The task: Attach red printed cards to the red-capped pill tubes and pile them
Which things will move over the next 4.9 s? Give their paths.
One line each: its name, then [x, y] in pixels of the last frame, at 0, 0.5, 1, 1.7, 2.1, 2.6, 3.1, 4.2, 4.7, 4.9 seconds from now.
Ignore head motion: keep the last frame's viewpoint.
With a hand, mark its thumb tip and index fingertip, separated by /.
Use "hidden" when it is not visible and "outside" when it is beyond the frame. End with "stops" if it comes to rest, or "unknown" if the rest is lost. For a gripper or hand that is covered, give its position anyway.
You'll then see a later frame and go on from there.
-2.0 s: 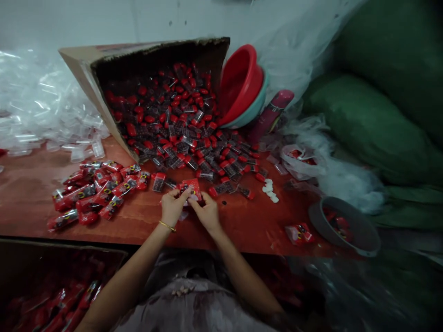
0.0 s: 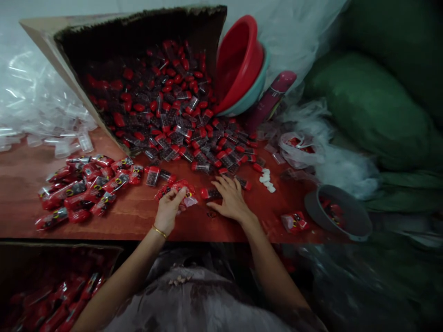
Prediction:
red-capped pill tube: [211, 194] [214, 194] [208, 204] [202, 209] [200, 204] [197, 200] [189, 199] [147, 205] [126, 201] [122, 197]
red printed card sleeve: [186, 196] [183, 194] [186, 194] [187, 197] [189, 194] [186, 193] [185, 193] [146, 203] [125, 200] [122, 196]
left hand: [188, 188]/[184, 195] [179, 184]/[176, 191] [180, 184]/[181, 189] [187, 189]/[184, 195] [194, 195]/[188, 194] [195, 196]/[191, 194] [194, 195]/[193, 199] [148, 210]/[157, 210] [137, 201]/[139, 211] [129, 201]/[125, 218]
right hand: [207, 199]/[211, 183] [216, 204]/[215, 193] [214, 207]/[214, 204] [210, 209]/[210, 206] [208, 206]/[208, 202] [202, 201]/[202, 201] [195, 206]/[198, 201] [156, 213]/[153, 205] [142, 210]/[144, 211] [161, 201]/[160, 202]

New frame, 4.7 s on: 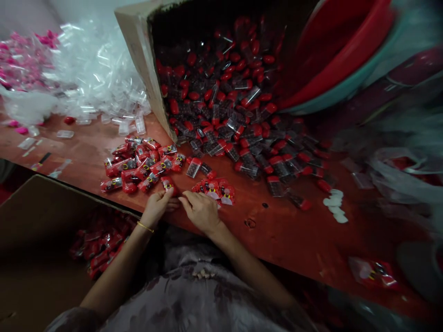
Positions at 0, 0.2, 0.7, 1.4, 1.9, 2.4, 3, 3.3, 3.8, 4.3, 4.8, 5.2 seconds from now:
red-capped pill tube: [194, 168] [194, 168] [194, 164] [265, 205] [272, 207] [272, 207] [268, 210] [267, 212] [266, 232] [253, 224] [249, 212] [244, 209]
red printed card sleeve: hidden hidden hidden [229, 195] [235, 190] [235, 194] [235, 200] [235, 201] [241, 204] [241, 202] [234, 196] [231, 195]
left hand: [177, 188]/[176, 197] [169, 186]/[163, 200] [197, 168]/[190, 168] [227, 194]/[229, 186] [232, 192]/[236, 185] [243, 202]/[237, 200] [240, 194]/[230, 197] [237, 194]/[233, 197] [243, 200]/[233, 204] [250, 210]/[241, 203] [245, 206]/[236, 204] [248, 208]/[245, 210]
right hand: [181, 198]/[181, 199] [201, 194]/[198, 195] [239, 197]/[236, 195] [264, 207]/[265, 200] [240, 196]/[237, 190] [242, 204]/[236, 205] [261, 203]/[248, 192] [276, 212]/[262, 201] [276, 238]/[270, 236] [263, 228]/[256, 226] [250, 217]/[247, 217] [246, 215]/[242, 216]

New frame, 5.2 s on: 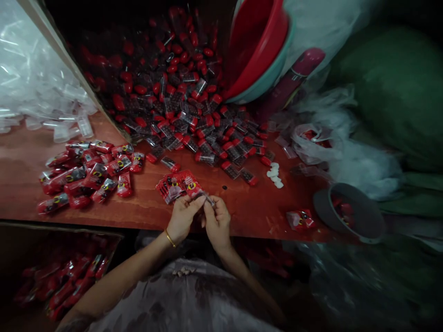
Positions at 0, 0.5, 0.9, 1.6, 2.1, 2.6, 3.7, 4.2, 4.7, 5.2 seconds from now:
red-capped pill tube: [202, 196] [194, 193] [172, 192] hidden hidden hidden hidden hidden hidden hidden
red printed card sleeve: [192, 186] [185, 185] [169, 186] hidden hidden hidden hidden hidden hidden hidden
red-capped pill tube: [230, 171] [230, 171] [230, 171] [227, 171] [224, 183] [224, 184] [228, 185] stops
red printed card sleeve: hidden hidden hidden [187, 181] [187, 181] [187, 181] [187, 181] [193, 183] [195, 172] [198, 170]
left hand: [204, 195]/[204, 197] [193, 191]/[197, 194] [176, 191]/[182, 192] [129, 171]/[119, 154] [175, 183]/[177, 181] [179, 180]/[179, 175] [181, 176]/[182, 175] [196, 181]/[195, 175] [193, 177]/[186, 189] [189, 170]/[185, 165]
right hand: [205, 202]/[204, 203] [194, 199]/[195, 200] [177, 200]/[181, 204] [229, 180]/[229, 170] [224, 190]/[226, 182] [220, 194]/[219, 188] [209, 198]/[205, 194] [200, 185]/[196, 194] [199, 177]/[199, 188] [202, 172]/[203, 183]

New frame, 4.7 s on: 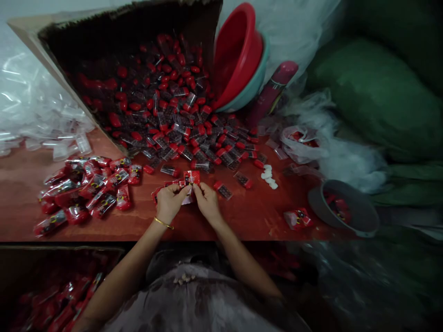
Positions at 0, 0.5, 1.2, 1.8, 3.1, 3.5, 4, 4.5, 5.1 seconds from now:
red-capped pill tube: [223, 191] [223, 191] [223, 191] [224, 191] [215, 217] [212, 214] [213, 205] [210, 203] [206, 203]
red printed card sleeve: [192, 180] [194, 178] [194, 191] [194, 191] [199, 197] [201, 200] [197, 194] [197, 191] [191, 191]
left hand: [189, 186]/[184, 197] [185, 179]/[182, 174] [196, 191]/[193, 195] [195, 188]/[191, 194] [198, 192]/[195, 197] [199, 193]/[194, 200] [206, 198]/[199, 196] [205, 198]/[200, 195] [205, 196]/[202, 198]
right hand: [195, 185]/[196, 196] [198, 179]/[200, 191] [198, 192]/[198, 201] [223, 196]/[227, 186] [219, 224]/[215, 217] [218, 221]/[212, 215] [217, 210]/[209, 204] [210, 210]/[212, 195] [206, 208]/[205, 194]

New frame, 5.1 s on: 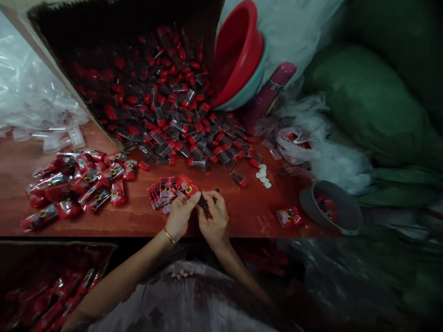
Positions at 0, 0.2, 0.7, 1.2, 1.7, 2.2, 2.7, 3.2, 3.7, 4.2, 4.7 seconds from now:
red-capped pill tube: [202, 200] [198, 201] [190, 197] [104, 179] [106, 195] stops
red printed card sleeve: [188, 188] [182, 190] [180, 189] [104, 180] [104, 197] stops
red-capped pill tube: hidden hidden hidden hidden [197, 163] [225, 176] [225, 176] [225, 176] [225, 176] [225, 176] [217, 197]
red printed card sleeve: hidden hidden hidden hidden [183, 186] [183, 186] [182, 179] [198, 185] [190, 186] [191, 184] [186, 187]
left hand: [201, 193]/[198, 195] [200, 191]/[200, 189] [194, 190]/[196, 190] [93, 179]/[111, 170] [179, 189]/[179, 183] [180, 190]/[181, 183] [182, 185]/[183, 178] [191, 187]/[188, 185] [190, 186]/[189, 188] [194, 190]/[190, 190] [188, 185]/[181, 190]
right hand: [202, 205]/[201, 191] [197, 205]/[198, 193] [196, 203]/[195, 200] [160, 166]/[158, 162] [203, 176]/[199, 169] [201, 190]/[198, 185] [187, 186]/[186, 184] [193, 190]/[190, 190] [193, 191]/[190, 196] [195, 190]/[192, 199] [222, 201]/[211, 191]

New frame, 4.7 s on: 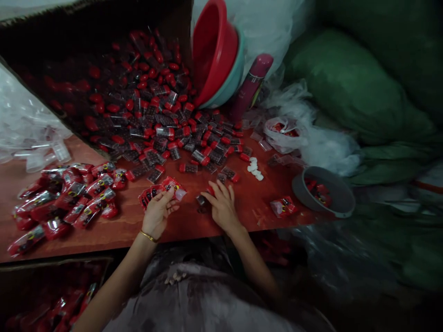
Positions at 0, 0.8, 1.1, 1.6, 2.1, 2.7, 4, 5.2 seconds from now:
red-capped pill tube: [204, 197] [202, 204] [206, 214] [200, 219] [196, 229] [193, 219] [180, 207] hidden
red printed card sleeve: [176, 190] [184, 196] [183, 197] [187, 201] [186, 200] [189, 203] [177, 193] hidden
left hand: [176, 188]/[171, 194] [182, 192]/[180, 197] [181, 194]/[181, 200] [187, 197]/[185, 204] [180, 192]/[182, 206] [187, 197]/[187, 206] [188, 196]/[189, 200] [175, 193]/[175, 186]
right hand: [215, 199]/[203, 191] [204, 204]/[207, 201] [212, 213]/[210, 209] [208, 219]/[206, 213] [205, 228]/[203, 224] [204, 215]/[202, 214] [196, 211]/[196, 210] [213, 194]/[215, 183]

